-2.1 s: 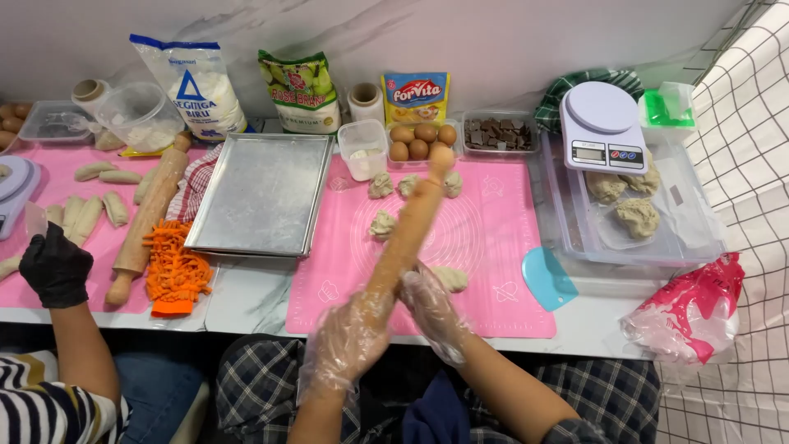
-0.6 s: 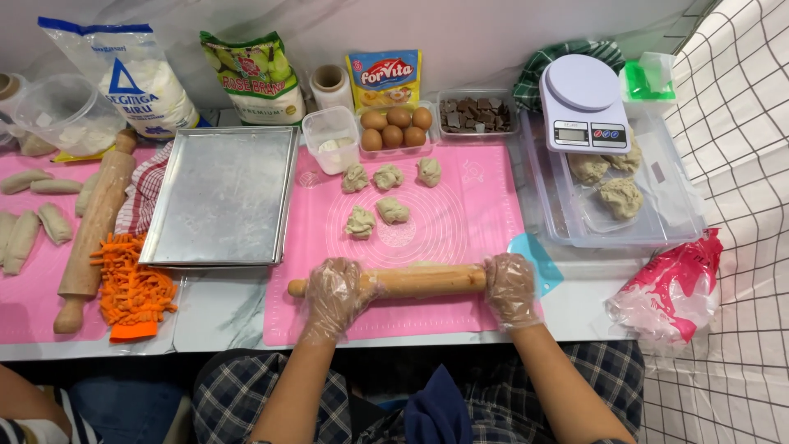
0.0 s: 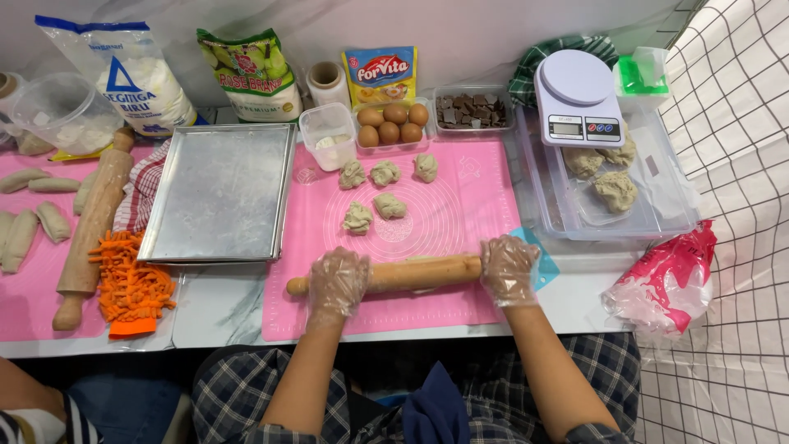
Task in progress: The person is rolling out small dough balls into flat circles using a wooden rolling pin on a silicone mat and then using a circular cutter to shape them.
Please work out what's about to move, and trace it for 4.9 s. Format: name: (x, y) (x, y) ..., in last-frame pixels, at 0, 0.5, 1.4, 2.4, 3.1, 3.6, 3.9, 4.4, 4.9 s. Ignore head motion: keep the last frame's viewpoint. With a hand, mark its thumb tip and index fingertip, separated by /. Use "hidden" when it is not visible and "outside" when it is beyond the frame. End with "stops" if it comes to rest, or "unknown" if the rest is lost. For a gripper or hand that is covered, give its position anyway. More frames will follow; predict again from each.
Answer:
wooden rolling pin: (408, 274) (405, 252) (415, 274) (414, 296) (416, 250) (422, 253) (419, 251) (422, 244) (387, 213)
piece of pale dough: (425, 274) (428, 261) (427, 292) (431, 281) (438, 255) (458, 256) (452, 259) (458, 259) (430, 264)
left hand: (373, 262)/(350, 271) (376, 228)/(355, 235) (389, 264)/(368, 256) (398, 318)/(382, 282) (397, 263)/(385, 248) (396, 247)/(391, 249) (394, 265)/(390, 248) (417, 286)/(401, 251) (379, 260)/(362, 229)
right hand: (504, 239)/(491, 253) (471, 219)/(484, 230) (486, 263)/(497, 273) (487, 286)/(497, 290) (483, 216)/(488, 221) (445, 245)/(456, 242) (451, 266)/(463, 245) (460, 251)/(466, 252) (466, 281)/(435, 271)

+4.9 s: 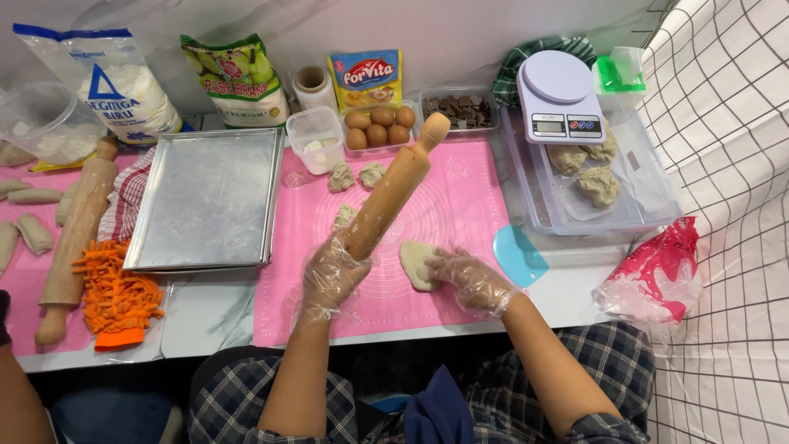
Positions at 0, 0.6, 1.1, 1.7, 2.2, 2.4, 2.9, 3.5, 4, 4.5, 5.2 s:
wooden rolling pin: (376, 216) (408, 277) (407, 262) (405, 265) (407, 275) (406, 255) (403, 238) (407, 281) (410, 276) (412, 254) (399, 270)
piece of pale dough: (420, 265) (422, 259) (422, 259) (422, 259) (422, 259) (422, 259) (422, 259) (426, 264) (422, 259) (414, 251) (405, 274)
left hand: (370, 263)/(352, 233) (387, 295)/(388, 263) (366, 248)/(358, 250) (395, 252)/(375, 254) (398, 259)/(378, 258) (382, 231)/(374, 230) (385, 203)/(375, 212) (405, 295)/(386, 269) (392, 285)/(379, 276) (410, 289)/(393, 270) (393, 309)/(382, 290)
right hand: (457, 281)/(426, 273) (449, 258)/(467, 262) (450, 227)/(462, 240) (450, 234)/(458, 240) (454, 260)/(465, 262) (459, 224)/(467, 228) (450, 193)/(456, 200) (455, 268)/(462, 255) (480, 246)/(482, 238) (434, 284)/(443, 252) (470, 305)/(471, 282)

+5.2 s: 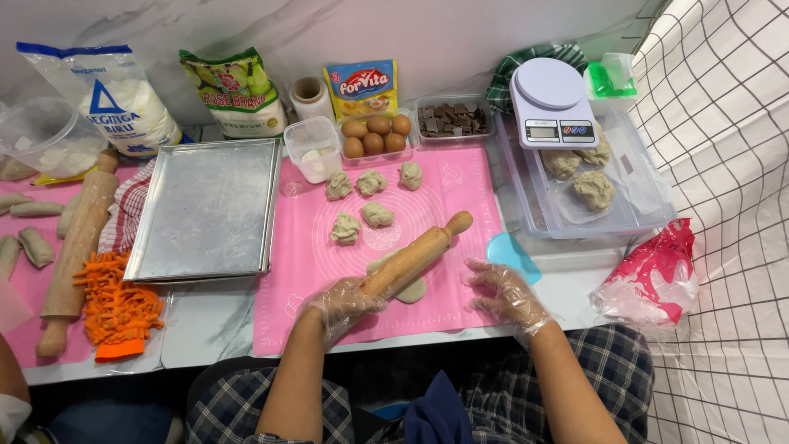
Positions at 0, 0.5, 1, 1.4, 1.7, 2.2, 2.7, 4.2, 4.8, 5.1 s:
wooden rolling pin: (397, 274) (397, 272) (400, 272) (410, 268) (425, 270) (364, 241) (415, 269) (418, 262) (423, 279) (428, 293)
piece of pale dough: (401, 279) (401, 279) (401, 279) (402, 260) (425, 274) (456, 238) (441, 283) (438, 270) (436, 286) (442, 277)
left hand: (391, 312)/(380, 294) (393, 319)/(387, 295) (393, 320)/(387, 296) (398, 313)/(399, 297) (401, 318)/(404, 306) (367, 282)/(361, 272) (404, 290)/(393, 271) (394, 253)/(392, 240) (422, 274)/(398, 271) (406, 315)/(398, 278)
right hand: (468, 307)/(468, 284) (492, 229)/(499, 230) (480, 231)/(488, 219) (420, 277)/(424, 239) (442, 257)/(447, 235) (459, 264)/(457, 245) (480, 245)/(484, 232) (454, 228)/(461, 237) (467, 250)/(478, 252) (474, 286)/(478, 268)

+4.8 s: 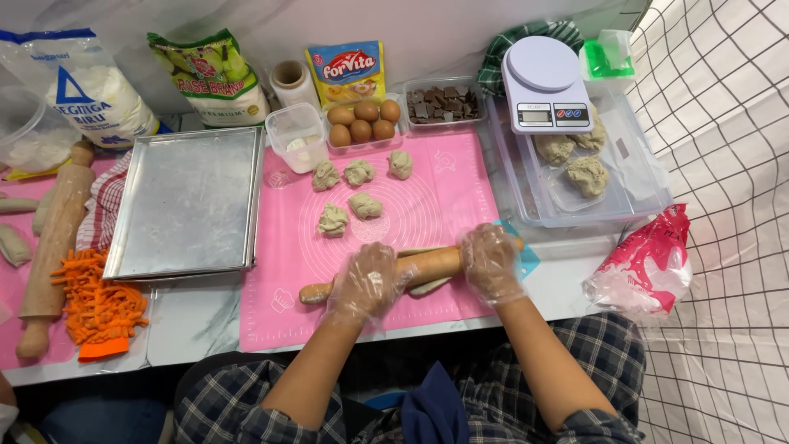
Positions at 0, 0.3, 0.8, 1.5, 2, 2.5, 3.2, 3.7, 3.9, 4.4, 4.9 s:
wooden rolling pin: (413, 270) (418, 284) (422, 256) (429, 254) (422, 255) (369, 227) (361, 229) stops
piece of pale dough: (427, 277) (432, 269) (427, 254) (437, 256) (454, 264) (428, 259) stops
left hand: (412, 265)/(387, 263) (396, 307)/(387, 270) (416, 288)/(394, 271) (423, 295)/(412, 275) (404, 301)/(409, 287) (371, 274)/(367, 258) (365, 269)/(358, 256) stops
right hand: (459, 240)/(470, 242) (465, 277)/(470, 258) (496, 257)/(499, 251) (459, 267)/(462, 241) (468, 251)/(467, 249) (452, 291)/(438, 280) (441, 250)/(440, 235) (413, 244)/(412, 239) (412, 244)/(408, 233) (413, 245)/(412, 241) (475, 233)/(464, 213)

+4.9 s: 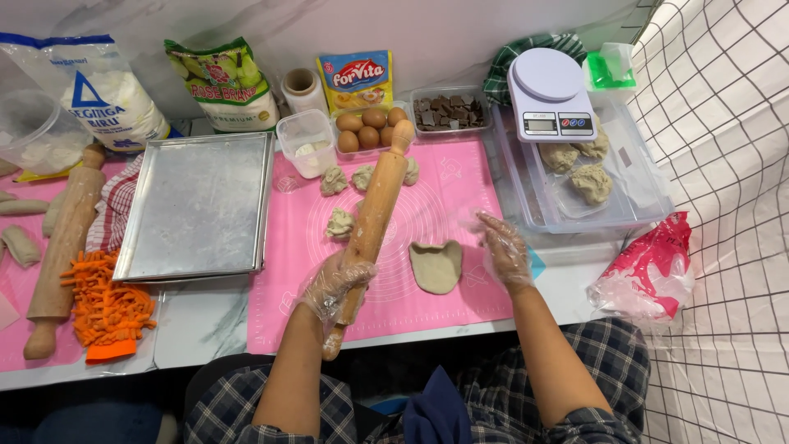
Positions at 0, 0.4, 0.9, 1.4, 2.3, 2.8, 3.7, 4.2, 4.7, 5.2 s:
wooden rolling pin: (370, 232) (373, 237) (374, 235) (374, 236) (375, 235) (379, 238) (418, 283) (411, 269) (408, 252) (412, 266)
piece of pale dough: (435, 266) (433, 267) (427, 274) (426, 275) (436, 273) (430, 261) (430, 261) (430, 261) (428, 247) (435, 263)
left hand: (373, 269)/(366, 257) (376, 272)/(368, 259) (375, 272)/(367, 259) (377, 273)/(370, 259) (378, 274)/(368, 259) (387, 281)/(376, 261) (395, 315)/(392, 267) (392, 255)/(374, 259) (382, 225)/(378, 217) (403, 255)/(384, 250)
right hand: (480, 236)/(469, 217) (434, 256)/(432, 255) (428, 279)/(429, 282) (425, 269)/(418, 270) (432, 280)/(429, 265) (436, 247)/(450, 217) (451, 275)/(470, 275) (450, 241)/(459, 244) (448, 211)/(457, 212) (456, 224)/(464, 228)

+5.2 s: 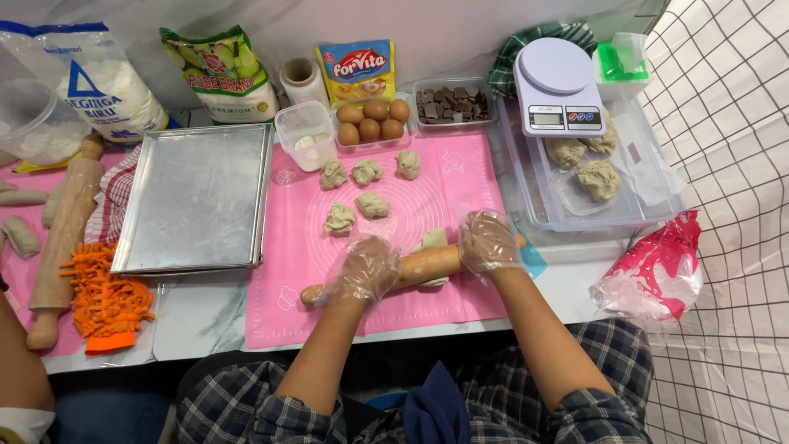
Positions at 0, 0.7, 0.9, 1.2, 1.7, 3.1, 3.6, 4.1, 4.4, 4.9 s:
wooden rolling pin: (414, 269) (416, 279) (419, 274) (416, 279) (383, 244) (371, 242) (374, 245) (375, 245) (376, 249) (384, 254)
piece of pale dough: (433, 257) (433, 257) (433, 257) (430, 271) (431, 273) (428, 272) (432, 275) (428, 282) stops
left hand: (405, 257)/(387, 251) (407, 308)/(392, 287) (410, 307)/(396, 282) (410, 314)/(396, 293) (389, 288)/(380, 276) (375, 292)/(365, 275) (375, 295)/(368, 276) (375, 292)/(368, 272) (378, 297)/(373, 277) (381, 296)/(371, 267)
right hand: (460, 228)/(468, 231) (512, 251)/(511, 251) (479, 264)/(472, 272) (435, 286)/(445, 280) (480, 271)/(482, 272) (428, 265)/(440, 265) (425, 264)/(427, 233) (429, 277)/(425, 271) (433, 276)/(424, 266) (424, 274)/(419, 264)

